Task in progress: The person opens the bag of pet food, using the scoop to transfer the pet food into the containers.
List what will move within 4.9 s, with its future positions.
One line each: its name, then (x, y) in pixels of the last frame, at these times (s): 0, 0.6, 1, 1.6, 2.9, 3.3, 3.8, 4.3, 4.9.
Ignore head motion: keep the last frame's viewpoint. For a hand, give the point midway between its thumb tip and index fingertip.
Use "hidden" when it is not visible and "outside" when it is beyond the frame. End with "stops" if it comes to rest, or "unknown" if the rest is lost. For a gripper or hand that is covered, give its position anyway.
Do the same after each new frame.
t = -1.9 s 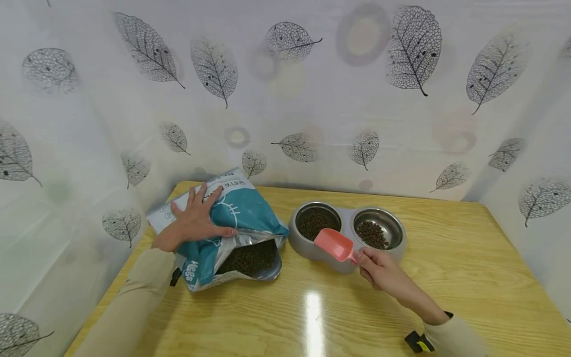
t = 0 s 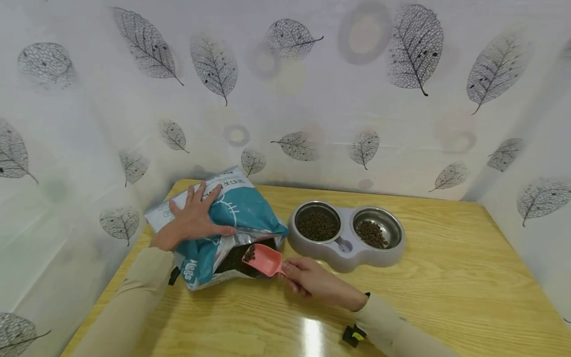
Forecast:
pink plastic scoop: (265, 261) (283, 250) (323, 238) (388, 227) (372, 229) (329, 245) (282, 266) (267, 266) (263, 265)
right hand: (282, 274) (303, 265) (341, 255) (402, 242) (384, 244) (343, 262) (299, 276) (278, 273) (276, 275)

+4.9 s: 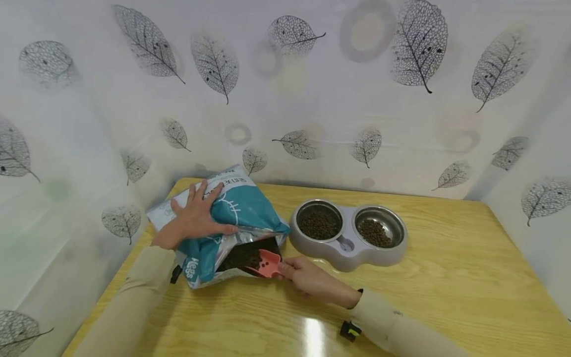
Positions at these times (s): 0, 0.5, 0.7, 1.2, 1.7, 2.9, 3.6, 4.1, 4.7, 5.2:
pink plastic scoop: (265, 264) (262, 258) (257, 255) (276, 250) (335, 239) (402, 221) (352, 240) (291, 263) (270, 265) (262, 262)
right hand: (277, 274) (280, 272) (277, 271) (293, 264) (351, 256) (412, 240) (369, 257) (309, 275) (280, 273) (271, 274)

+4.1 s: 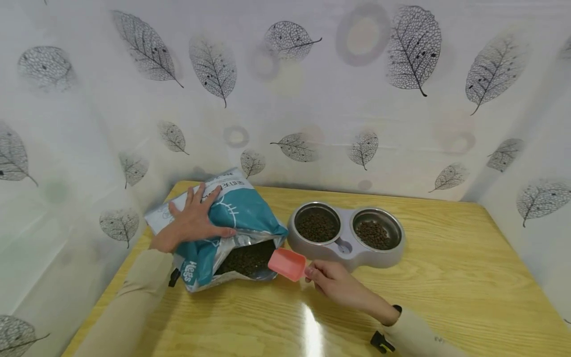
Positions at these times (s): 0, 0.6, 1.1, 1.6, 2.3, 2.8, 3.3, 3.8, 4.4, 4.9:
pink plastic scoop: (289, 265) (268, 268) (260, 264) (265, 264) (261, 258) (289, 246) (337, 231) (374, 226) (394, 221) (378, 226)
right hand: (307, 277) (278, 275) (270, 276) (276, 282) (275, 280) (304, 266) (351, 249) (385, 241) (403, 238) (389, 241)

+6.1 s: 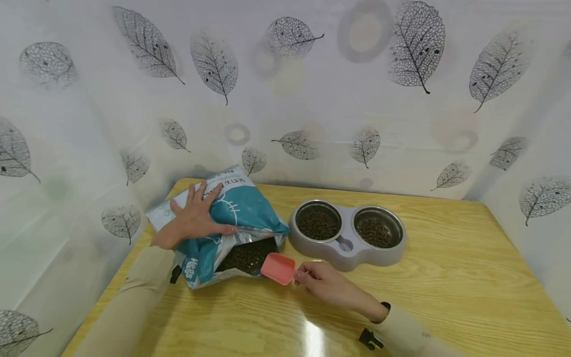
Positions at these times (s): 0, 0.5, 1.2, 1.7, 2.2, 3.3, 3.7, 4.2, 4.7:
pink plastic scoop: (280, 269) (270, 266) (260, 262) (261, 258) (264, 248) (372, 223) (389, 226) (391, 225) (384, 225)
right hand: (294, 281) (280, 274) (270, 274) (276, 273) (280, 265) (382, 239) (399, 238) (402, 236) (394, 243)

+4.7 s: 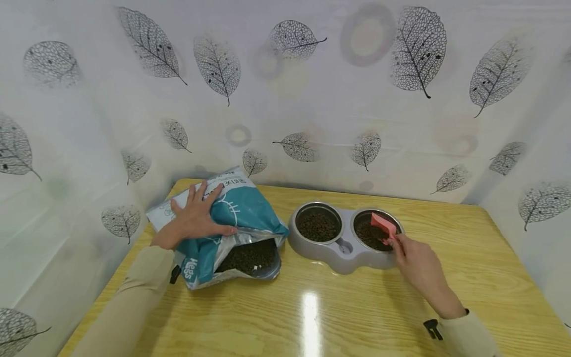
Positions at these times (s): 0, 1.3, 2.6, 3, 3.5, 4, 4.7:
pink plastic scoop: (385, 227) (351, 242) (273, 267) (264, 264) (263, 264) (260, 257) (276, 251)
right hand: (394, 246) (366, 257) (284, 274) (273, 271) (273, 276) (276, 272) (292, 265)

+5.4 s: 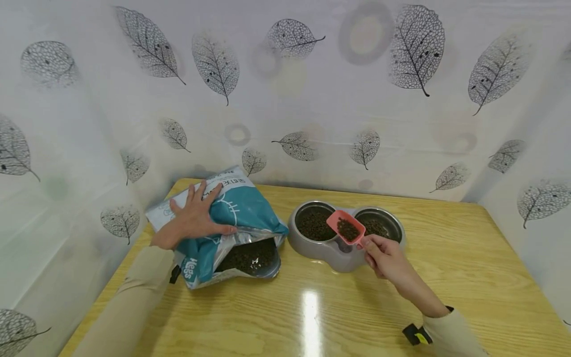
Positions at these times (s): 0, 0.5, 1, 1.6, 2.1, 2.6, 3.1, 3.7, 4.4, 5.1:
pink plastic scoop: (348, 229) (387, 228) (388, 228) (395, 223) (356, 234) (322, 257) (289, 271) (267, 265) (261, 262) (262, 259)
right hand: (361, 245) (397, 243) (397, 243) (403, 243) (370, 248) (338, 270) (304, 281) (275, 275) (269, 274) (275, 272)

